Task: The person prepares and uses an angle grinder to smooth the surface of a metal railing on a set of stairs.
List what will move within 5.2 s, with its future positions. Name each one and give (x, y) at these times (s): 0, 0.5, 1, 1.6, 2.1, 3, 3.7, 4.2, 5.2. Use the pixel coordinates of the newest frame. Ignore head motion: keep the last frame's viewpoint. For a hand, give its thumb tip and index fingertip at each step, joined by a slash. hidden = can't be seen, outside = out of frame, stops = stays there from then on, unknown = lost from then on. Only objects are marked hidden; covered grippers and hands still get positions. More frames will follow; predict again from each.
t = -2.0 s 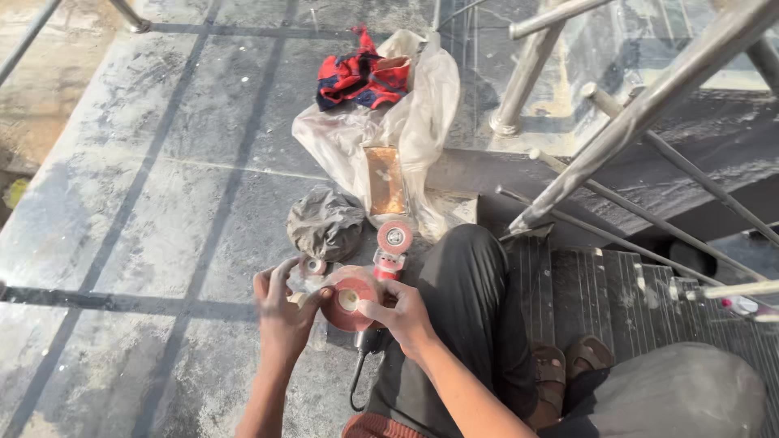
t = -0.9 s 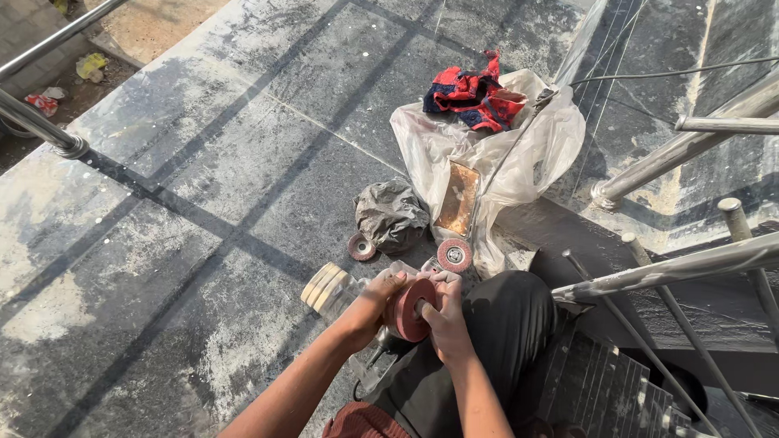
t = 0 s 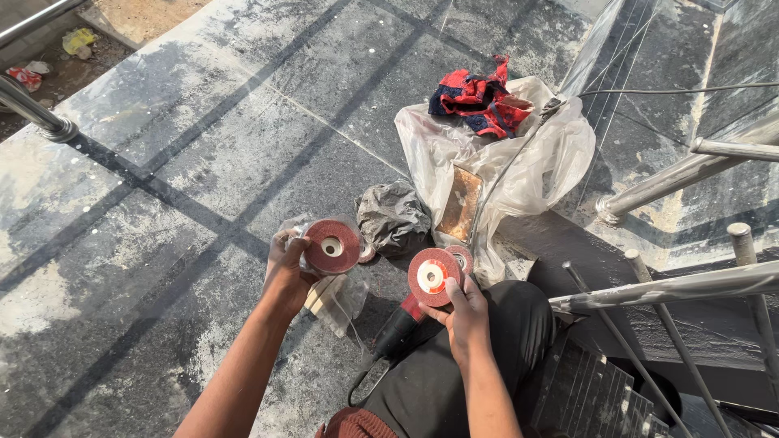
red and black angle grinder: (405, 320) (405, 320) (383, 319) (411, 307) (422, 298) (425, 291) (407, 298) (407, 303) hidden
maroon abrasive disc: (433, 276) (440, 208) stops
maroon abrasive disc in clear wrap: (331, 247) (316, 218) stops
small worn abrasive disc: (460, 258) (451, 269) (441, 282) (420, 275) (419, 272) (417, 265) (413, 265) (415, 267) (407, 277)
left hand: (306, 242)/(295, 233) (328, 263)/(322, 241) (424, 303)/(422, 260) (405, 299)/(398, 271) (406, 294)/(400, 265) (402, 288)/(402, 262) (397, 288)/(398, 263) (400, 290)/(400, 264) (425, 282)/(427, 256)
right hand: (453, 280)/(444, 270) (443, 236)/(459, 223) (422, 289)/(439, 264) (413, 273)/(430, 263) (425, 246)/(434, 255) (414, 277)/(423, 275) (405, 278)/(415, 275) stops

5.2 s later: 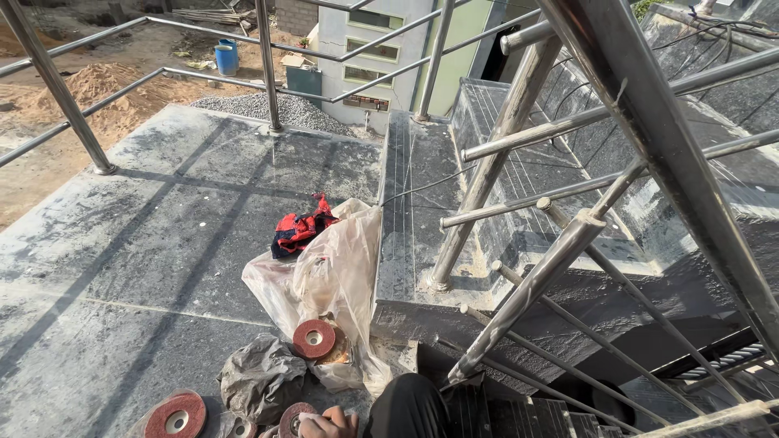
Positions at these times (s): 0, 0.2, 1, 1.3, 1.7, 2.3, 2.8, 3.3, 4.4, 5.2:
red and black angle grinder: hidden hidden outside (181, 436) (181, 436) outside outside outside outside outside
maroon abrasive disc: (314, 338) (314, 338) (314, 338) (314, 338) (316, 329) (290, 405) stops
small worn abrasive disc: (298, 422) (297, 428) (290, 404) (326, 405) (191, 406) (213, 416) stops
left hand: (318, 417)/(313, 388) (315, 415)/(309, 387) (282, 420)/(279, 412) (310, 434)/(300, 415) (202, 408)/(182, 400) outside/(241, 413) outside/(272, 408) stops
right hand: (289, 433)/(301, 416) (289, 435)/(299, 417) (301, 434)/(299, 417) (334, 392)/(317, 401) (317, 350)/(325, 327) (299, 428)/(286, 409) (312, 415)/(286, 400) (298, 395)/(297, 383) (278, 405)/(283, 398) (286, 397)/(280, 396)

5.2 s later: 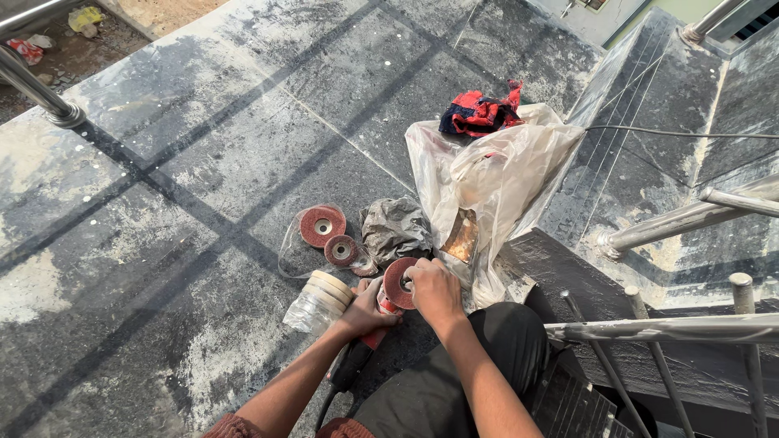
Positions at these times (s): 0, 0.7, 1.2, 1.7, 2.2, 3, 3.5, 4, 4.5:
red and black angle grinder: (370, 338) (363, 349) (352, 357) (346, 366) (343, 366) (361, 350) (373, 347) (406, 333) (403, 332)
maroon abrasive disc: (405, 282) (401, 285) (398, 286) (396, 291) (397, 292) (411, 297) (417, 300) (420, 296) (430, 291)
left hand: (400, 322)/(389, 276) (395, 322)/(385, 277) (391, 321)/(382, 276) (395, 324)/(380, 277) (395, 325)/(381, 279) (398, 323)/(390, 287) (398, 323)/(393, 288) (406, 320)/(401, 285) (407, 319)/(404, 286)
right hand: (412, 280)/(408, 277) (400, 285)/(411, 284) (399, 289)/(407, 279) (395, 288)/(407, 284) (397, 292)/(405, 280) (424, 285)/(427, 257) (422, 300)/(420, 264) (426, 293)/(412, 267) (420, 308)/(419, 270)

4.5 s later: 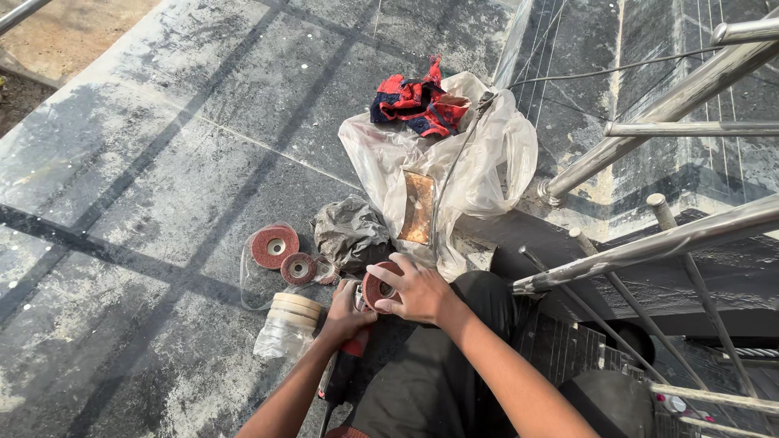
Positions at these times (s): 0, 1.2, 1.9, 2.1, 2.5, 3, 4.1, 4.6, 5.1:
red and black angle grinder: (353, 344) (371, 349) (464, 311) (469, 313) (505, 319) (542, 299) (534, 295) (538, 297) (552, 297)
maroon abrasive disc: (385, 287) (395, 317) (502, 240) (513, 247) (527, 262) (547, 258) (546, 260) (567, 256) (574, 246)
left hand: (376, 316)/(365, 285) (382, 353)/(371, 314) (443, 366)/(435, 303) (434, 352)/(425, 299) (482, 358)/(481, 309) (541, 355)/(522, 309) (504, 340)/(500, 295) (497, 329)/(500, 283) (525, 342)/(515, 292)
right hand: (382, 304)/(372, 267) (389, 338)/(420, 286) (488, 291)/(471, 280) (497, 300)/(487, 281) (505, 299)/(525, 301) (533, 290)/(557, 301) (528, 285)/(541, 299) (542, 293)/(565, 297) (559, 287)/(581, 294)

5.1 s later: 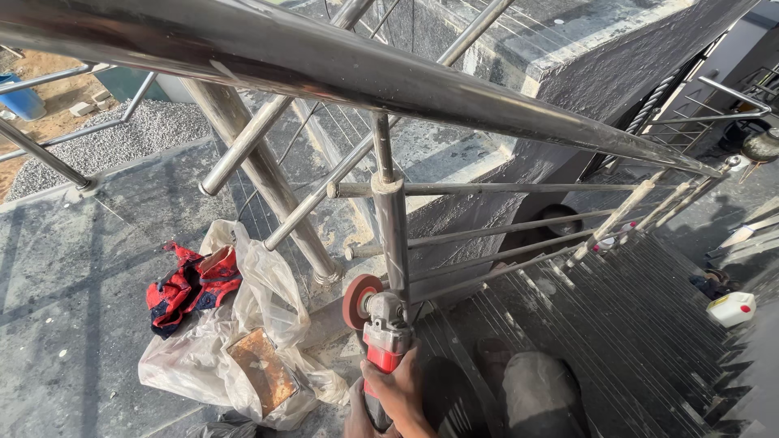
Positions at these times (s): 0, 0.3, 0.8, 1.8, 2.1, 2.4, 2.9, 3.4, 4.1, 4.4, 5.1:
red and black angle grinder: (383, 359) (381, 355) (372, 359) (346, 382) (349, 374) (343, 369) (342, 363) (346, 364) (367, 396) (347, 385) (359, 382)
maroon abrasive disc: (362, 301) (352, 303) (336, 312) (319, 324) (326, 316) (320, 312) (321, 306) (325, 305) (350, 341) (326, 322) (340, 326)
left hand: (403, 415)/(366, 373) (413, 411)/(372, 373) (414, 410)/(373, 376) (372, 417)/(339, 379) (367, 416)/(332, 379) (364, 417)/(327, 377) (358, 418)/(321, 378) (355, 421)/(322, 377) (363, 436)/(333, 398) outside/(324, 398) (359, 434)/(331, 399)
right hand: (364, 361)/(393, 340) (364, 361)/(399, 333) (356, 377)/(393, 336) (327, 395)/(355, 355) (329, 387)/(368, 344) (325, 380)/(363, 343) (322, 374)/(352, 346) (326, 376)/(361, 340) (345, 398)/(377, 376) (329, 393)/(360, 357) (339, 394)/(372, 358)

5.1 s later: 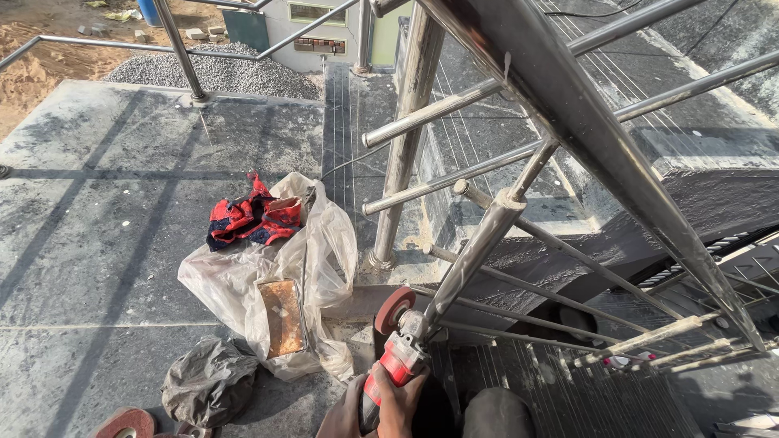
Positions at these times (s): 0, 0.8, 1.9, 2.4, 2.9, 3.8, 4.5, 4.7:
red and black angle grinder: (394, 367) (409, 344) (401, 337) (424, 326) (391, 346) (371, 339) (378, 320) (378, 323)
maroon abrasive disc: (394, 311) (421, 278) (407, 269) (418, 256) (393, 278) (409, 285) (391, 255) (391, 258)
left hand: (377, 413)/(362, 372) (387, 394)/(371, 338) (381, 380)/(367, 333) (430, 397)/(397, 332) (371, 369)/(360, 330) (337, 370)/(343, 320) (348, 388)/(343, 320) (349, 389)/(349, 318)
right hand: (379, 368)/(413, 351) (391, 340)/(421, 326) (385, 335)/(423, 319) (409, 326)/(450, 309) (372, 350)/(404, 322) (364, 332)/(359, 319) (363, 321)/(383, 307) (364, 316)/(382, 303)

